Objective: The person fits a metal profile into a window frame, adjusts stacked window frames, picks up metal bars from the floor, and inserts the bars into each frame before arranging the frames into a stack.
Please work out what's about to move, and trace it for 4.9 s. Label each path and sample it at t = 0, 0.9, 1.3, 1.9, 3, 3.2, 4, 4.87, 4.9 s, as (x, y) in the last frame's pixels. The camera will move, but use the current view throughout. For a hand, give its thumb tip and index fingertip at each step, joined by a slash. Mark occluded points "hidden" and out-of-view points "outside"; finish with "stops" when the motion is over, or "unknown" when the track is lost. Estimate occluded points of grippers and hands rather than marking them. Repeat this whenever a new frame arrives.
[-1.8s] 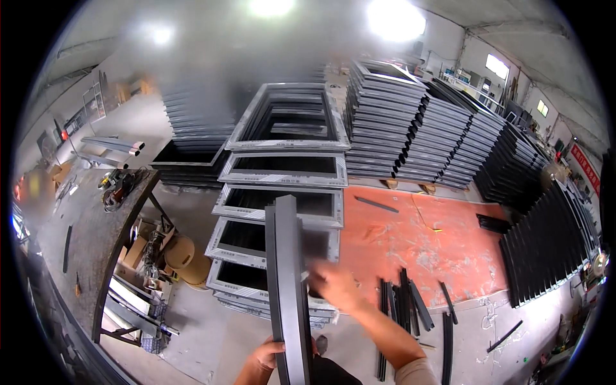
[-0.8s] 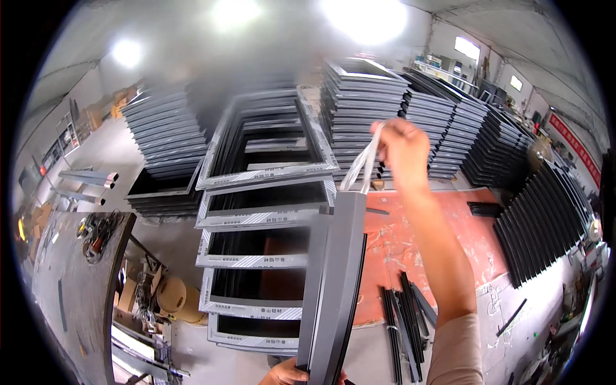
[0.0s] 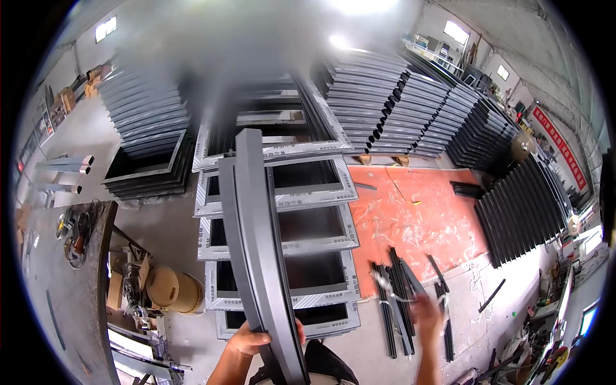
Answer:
bundle of dark gray metal bars: (260, 260) (262, 261) (191, 267) (183, 295) (188, 317) (187, 314) (198, 310) stops
dark gray metal bar: hidden hidden (279, 288) (324, 246) (277, 242) stops
left hand: (265, 340)/(292, 314) (289, 288)/(281, 282) (194, 270)/(205, 259) (172, 295)/(182, 284) (179, 314)/(189, 304) (180, 314)/(191, 306) (187, 305)/(195, 296) stops
right hand: (416, 309)/(420, 298) (313, 302)/(314, 287) (343, 305)/(343, 288) (304, 250)/(301, 257) (285, 246)/(295, 240) (282, 249)/(290, 246) (276, 250)/(283, 249) stops

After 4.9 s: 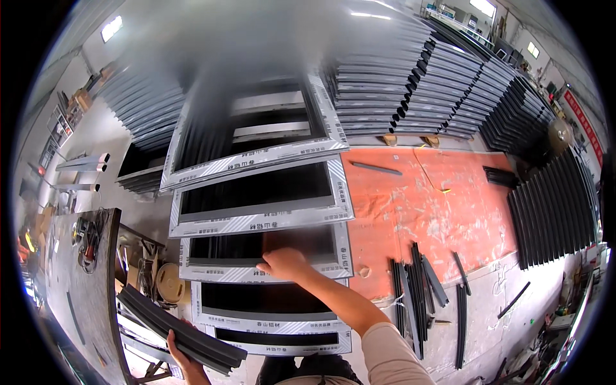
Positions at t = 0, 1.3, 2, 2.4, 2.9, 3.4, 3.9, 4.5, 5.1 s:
bundle of dark gray metal bars: (179, 331) (158, 364) (177, 353) (185, 350) (190, 357) (189, 360) (189, 363) (189, 359) (189, 323)
dark gray metal bar: (262, 263) (278, 339) (279, 339) (281, 340) (280, 339) (276, 340) (276, 339) (281, 339) (279, 353)
left hand: (168, 330)/(179, 319) (149, 363)/(154, 351) (165, 349)/(176, 340) (174, 345)/(184, 336) (177, 351)/(188, 343) (176, 355)/(186, 347) (178, 360)/(188, 351) (175, 355)/(186, 345) (208, 343)/(213, 326)
right hand: (259, 266)/(272, 262) (295, 349)/(303, 341) (276, 344)/(286, 342) (273, 346)/(283, 341) (274, 348)/(283, 339) (275, 349)/(280, 340) (284, 343)/(283, 339) (283, 354)/(283, 335) (299, 363)/(302, 355)

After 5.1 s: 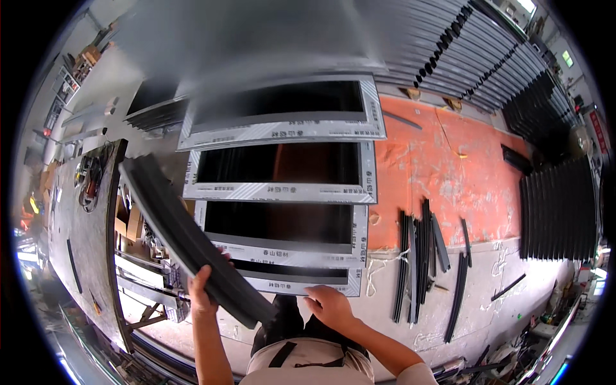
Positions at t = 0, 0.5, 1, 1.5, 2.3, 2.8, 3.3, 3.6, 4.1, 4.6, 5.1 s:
bundle of dark gray metal bars: (188, 245) (205, 237) (180, 217) (208, 224) (170, 239) (156, 261) (129, 227) (127, 214) (131, 208) (136, 201) (142, 229)
dark gray metal bar: hidden hidden hidden (209, 215) (240, 108) (264, 64) (273, 64) (270, 63) (270, 65) (268, 63) (269, 59)
left hand: (207, 269)/(214, 250) (231, 272)/(239, 254) (206, 263)/(222, 243) (216, 249)/(236, 237) (177, 245)/(186, 232) (176, 270)/(181, 259) (185, 261)/(190, 257) (187, 255)/(195, 250) (198, 238)/(206, 237) (203, 247)/(210, 245) (207, 270)/(214, 268)
right hand: (305, 302)/(309, 292) (242, 280)/(252, 264) (234, 281)/(246, 254) (254, 275)/(260, 256) (318, 140)/(316, 112) (302, 65)/(298, 55) (288, 68)/(283, 60) (281, 69)/(280, 62) (274, 64)/(271, 64) (276, 63)/(271, 61) (282, 64)/(275, 55)

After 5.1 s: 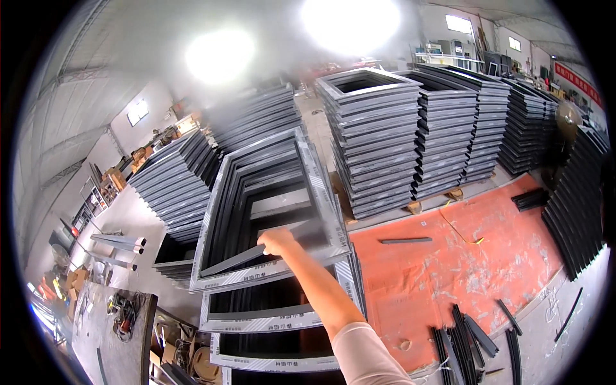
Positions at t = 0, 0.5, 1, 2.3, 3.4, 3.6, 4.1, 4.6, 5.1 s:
bundle of dark gray metal bars: (176, 375) (192, 381) outside outside (232, 374) (228, 380) outside outside outside
dark gray metal bar: (258, 251) (266, 256) (262, 257) (262, 263) stops
dark gray metal bar: hidden hidden hidden hidden (244, 374) (262, 360) (282, 355) stops
left hand: outside outside outside outside outside/(260, 383) outside/(247, 381) outside outside outside
right hand: (268, 256)/(262, 246) (265, 255)/(270, 256) (290, 279)/(289, 243) (287, 279)/(292, 257) outside outside/(303, 378) (302, 356)/(299, 347) (291, 352)/(295, 348) (289, 352)/(296, 351)

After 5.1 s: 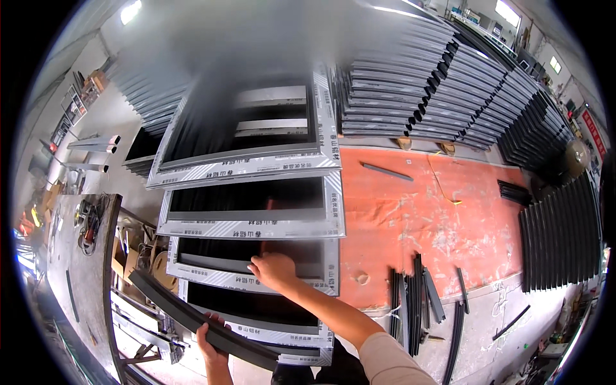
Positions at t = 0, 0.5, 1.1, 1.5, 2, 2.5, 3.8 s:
dark gray metal bar: (248, 269) (251, 267) (253, 266) (253, 265) (253, 265) (254, 264) (246, 229)
left hand: (206, 324)/(209, 312) (199, 331)/(203, 320) (192, 330)/(196, 320) (193, 332)/(196, 321) (194, 335)/(198, 325) (194, 335)/(197, 325) (202, 334)/(203, 319)
right hand: (253, 266)/(261, 266) (257, 267)/(267, 265) (259, 269)/(268, 268) (259, 269)/(267, 266) (259, 270)/(266, 264) (258, 271)/(266, 264) (269, 255)/(270, 240)

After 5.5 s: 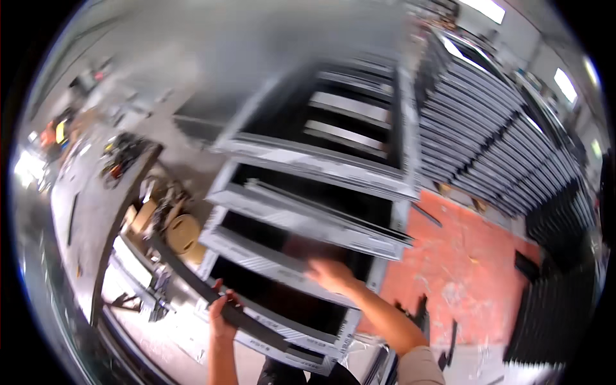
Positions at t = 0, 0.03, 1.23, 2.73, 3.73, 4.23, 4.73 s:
bundle of dark gray metal bars: (214, 296) (213, 295) (233, 295) (218, 300) (236, 270) (239, 268) (243, 271)
dark gray metal bar: (284, 260) (287, 258) (309, 220) stops
left hand: (230, 295)/(225, 277) (227, 297)/(222, 278) (233, 290)/(231, 285) (221, 297)/(219, 282) (236, 263)/(238, 252) (245, 264)/(244, 253) (247, 266)/(247, 256)
right hand: (312, 273)/(317, 269) (308, 274)/(313, 270) (325, 239)/(331, 218) (318, 279)/(325, 269) (312, 268)/(322, 265) (311, 278)/(316, 277) (319, 280)/(319, 275)

